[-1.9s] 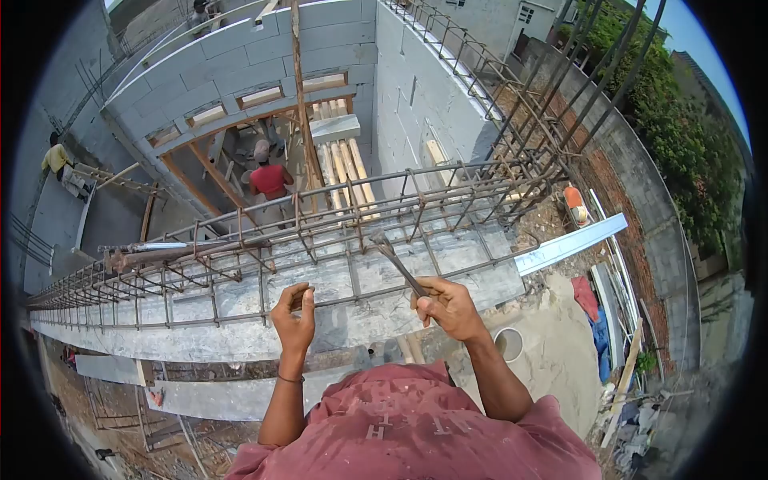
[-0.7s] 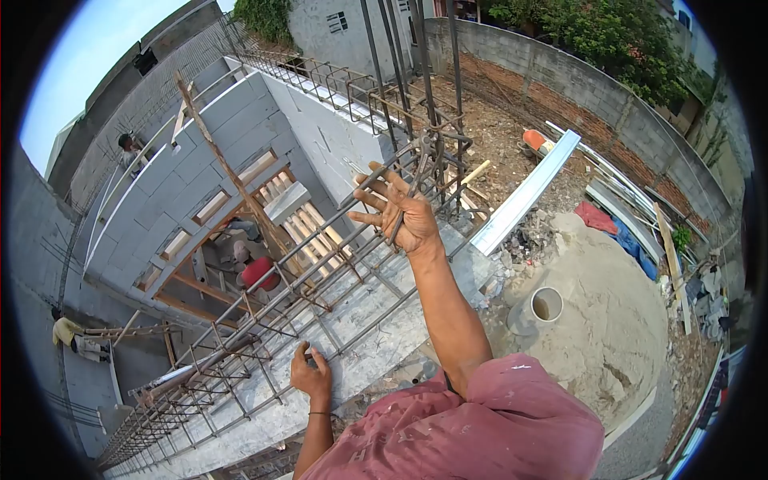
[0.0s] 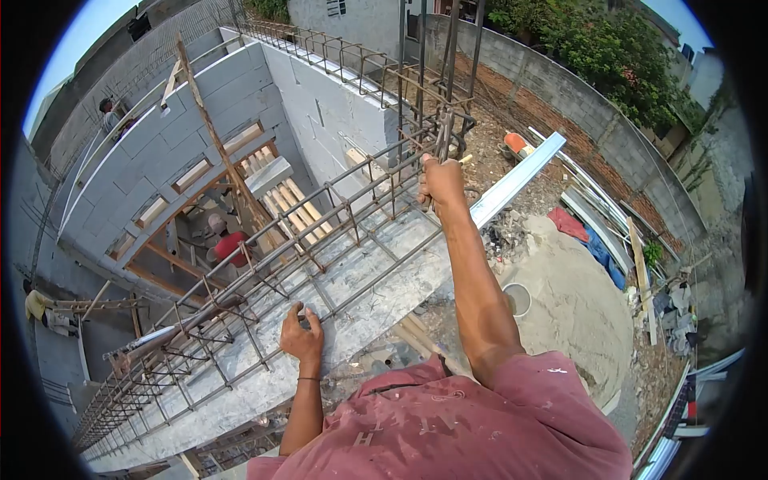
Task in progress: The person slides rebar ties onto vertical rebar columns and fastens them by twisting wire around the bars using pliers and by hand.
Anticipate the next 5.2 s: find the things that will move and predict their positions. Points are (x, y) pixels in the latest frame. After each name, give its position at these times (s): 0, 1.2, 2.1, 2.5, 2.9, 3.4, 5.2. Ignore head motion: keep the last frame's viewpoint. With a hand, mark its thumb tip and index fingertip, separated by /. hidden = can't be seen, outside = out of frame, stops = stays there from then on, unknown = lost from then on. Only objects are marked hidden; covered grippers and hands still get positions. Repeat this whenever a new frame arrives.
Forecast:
steel tying pliers: (440, 150) (471, 137) (465, 183) (456, 177) (474, 164) (467, 158) (462, 144)
left hand: (308, 311)/(301, 304) (302, 311)/(296, 306) (332, 299)/(321, 282) (444, 201)/(432, 174) (461, 174)/(460, 172) (455, 176)/(454, 174) (453, 141)/(453, 147)
right hand: (431, 155)/(432, 167) (475, 149)/(501, 159) (454, 206)/(447, 197) (465, 202)/(457, 202) (490, 184)/(469, 172) (488, 184)/(458, 172) (461, 173)/(465, 169)

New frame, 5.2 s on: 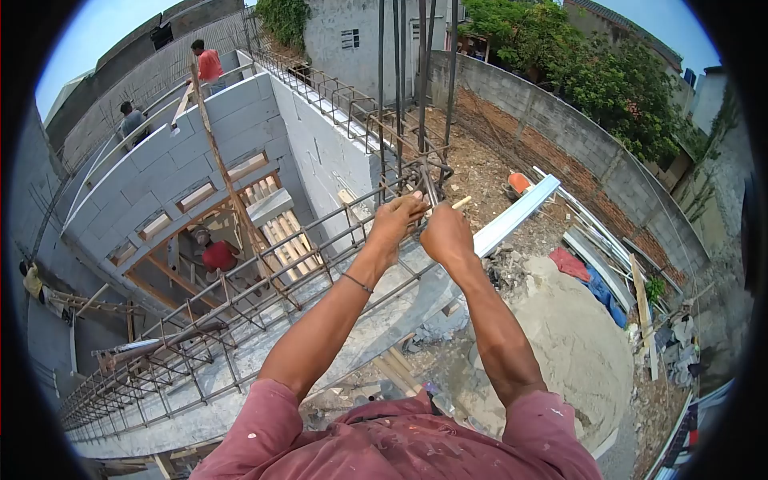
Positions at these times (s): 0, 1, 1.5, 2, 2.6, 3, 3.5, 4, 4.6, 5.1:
steel tying pliers: (430, 196) (467, 183) (471, 183) (457, 208) (469, 195) (469, 203) (463, 195) (454, 200) (448, 257) (451, 196)
left hand: (418, 194)/(421, 199) (454, 162)/(465, 175) (462, 159)/(463, 175) (439, 167)/(451, 181) (444, 159)/(454, 177) (448, 171)/(454, 174) (449, 164)/(460, 179) (433, 168)/(449, 188) (418, 259)/(415, 241) (311, 339)/(316, 331)
right hand: (428, 225)/(433, 221) (450, 205)/(452, 199) (471, 195)/(472, 201) (447, 229)/(446, 230) (458, 219)/(461, 219) (450, 207)/(441, 213) (454, 219)/(460, 217) (443, 231)/(446, 224) (433, 272)/(428, 276) (469, 211)/(469, 205)

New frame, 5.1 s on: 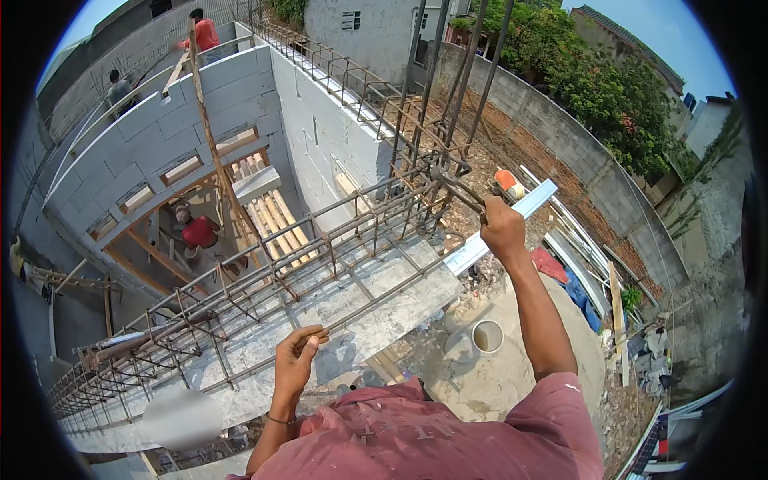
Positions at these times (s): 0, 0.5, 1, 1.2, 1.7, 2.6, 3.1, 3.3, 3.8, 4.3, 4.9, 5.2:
steel tying pliers: (463, 193) (418, 259) (325, 313) (323, 314) (306, 326) (314, 324) stops
thin tie wire: hidden hidden hidden hidden hidden outside (209, 476) (199, 462) (193, 453) (217, 458) (224, 444) (222, 442)
left hand: (319, 337)/(323, 328) (278, 353)/(278, 345) (215, 396)/(212, 390) (165, 412)/(159, 407) (91, 420)/(83, 407) unknown
right hand: (488, 212)/(489, 207) (418, 280)/(425, 279) (337, 322)/(329, 303) (333, 309)/(333, 298) (321, 340)/(318, 336) (227, 415)/(213, 404) (226, 469)/(232, 473) (239, 456)/(246, 456) (255, 427)/(252, 424) (300, 416)/(293, 416) (318, 391)/(310, 396) (337, 381)/(323, 388)

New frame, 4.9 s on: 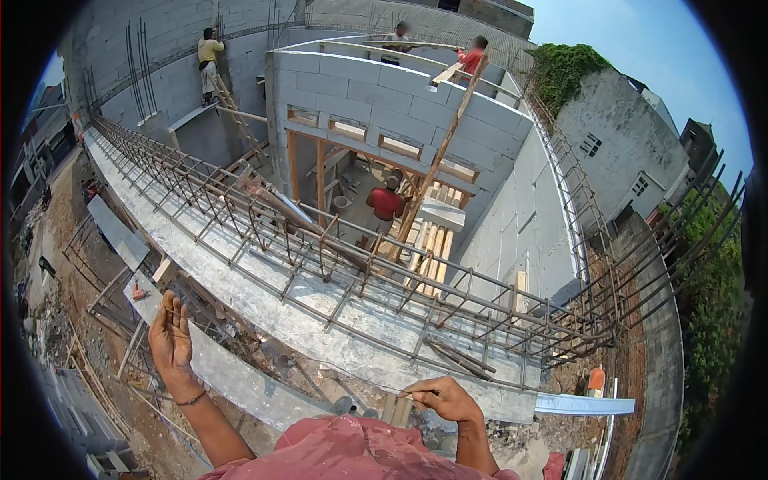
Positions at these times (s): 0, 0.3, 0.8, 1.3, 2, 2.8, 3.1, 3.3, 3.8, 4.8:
thin tie wire: (294, 355) (301, 355) (317, 342) (330, 369) (326, 343) (382, 376) (435, 398) (429, 384) (434, 382) (423, 375)
left hand: (157, 304)/(166, 291) (161, 304)/(165, 278) (165, 309)/(171, 295) (150, 313)/(158, 295) (156, 317)/(157, 302) (207, 309)/(215, 306) (278, 362)/(273, 354) (392, 371)/(403, 337) (421, 389)/(432, 382) (406, 380)/(416, 379)
right hand: (413, 397)/(402, 394) (424, 402)/(410, 397) (450, 391)/(439, 388) (472, 381)/(462, 375) (487, 380)/(474, 371) (554, 344)/(548, 342) (506, 357)/(497, 359) (459, 347)/(452, 347) (460, 367)/(454, 366) (447, 360)/(442, 360)

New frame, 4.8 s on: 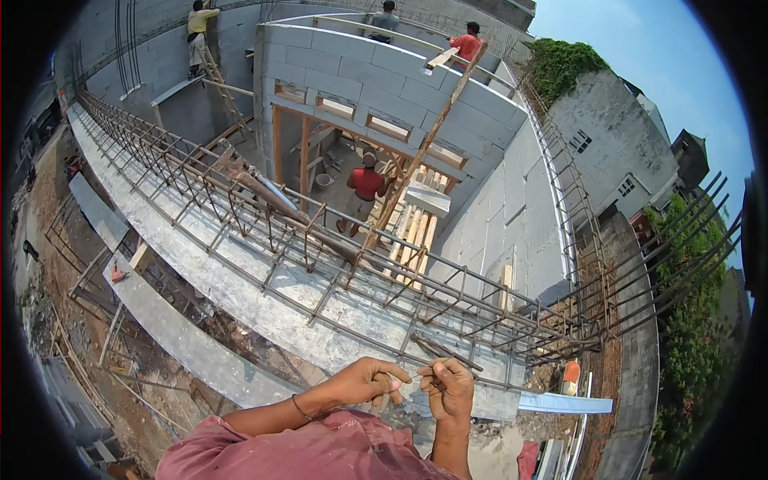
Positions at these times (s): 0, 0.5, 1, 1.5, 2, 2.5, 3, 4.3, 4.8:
thin tie wire: (414, 379) (421, 376) (572, 408) (597, 375) (610, 366) (608, 387) (607, 399) (564, 393) (599, 381)
left hand: (398, 384)/(407, 382) (411, 382)/(414, 384) (520, 406)/(529, 393) (595, 368)/(594, 362) (592, 370)/(591, 356) (606, 384)/(602, 388) (598, 404)/(605, 398) (566, 367)/(561, 373) (540, 377)/(537, 365)
right hand: (440, 364)/(434, 364) (447, 360)/(441, 357) (574, 406)/(573, 395) (606, 379)/(609, 372) (613, 379)/(612, 363) (614, 392)/(618, 389) (607, 397)/(610, 394) (566, 419)/(564, 412) (612, 371)/(611, 371)

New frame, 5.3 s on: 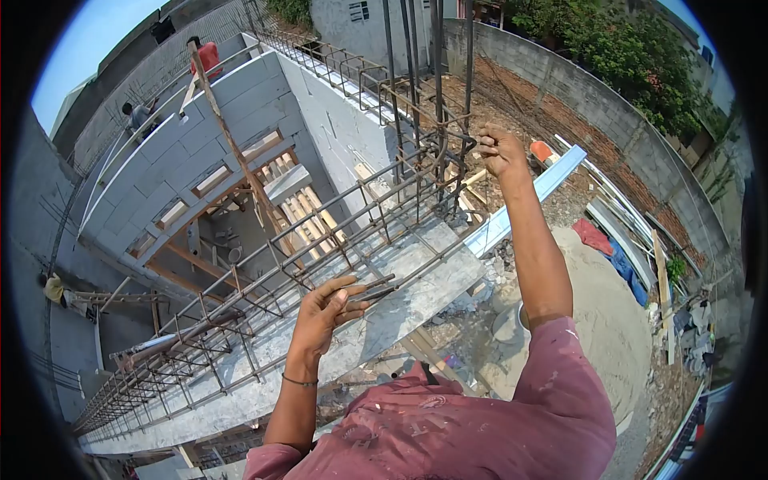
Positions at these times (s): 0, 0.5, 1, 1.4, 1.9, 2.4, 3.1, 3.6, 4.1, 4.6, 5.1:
thin tie wire: (476, 142) (488, 144) (515, 127) (511, 123) (491, 115) (488, 114) (484, 114) (478, 109) (471, 105) hidden hidden
left hand: (344, 290)/(353, 281) (365, 294)/(374, 286) (447, 164)/(452, 141) (467, 126)/(471, 121) (480, 119)/(481, 116) (487, 103)/(480, 103) (493, 103)/(483, 107) (464, 111)/(457, 98) (467, 116)/(461, 114) (469, 105)/(468, 106) (478, 112)/(476, 111)
right hand: (487, 125)/(484, 122) (498, 138)/(491, 139) (518, 122)/(513, 130) (520, 124)/(518, 131) (506, 128)/(491, 116) (492, 124)/(485, 117) (473, 122)/(479, 116) (479, 107)/(480, 110) (468, 99)/(468, 96) (476, 104)/(469, 107) (469, 111)/(467, 114)

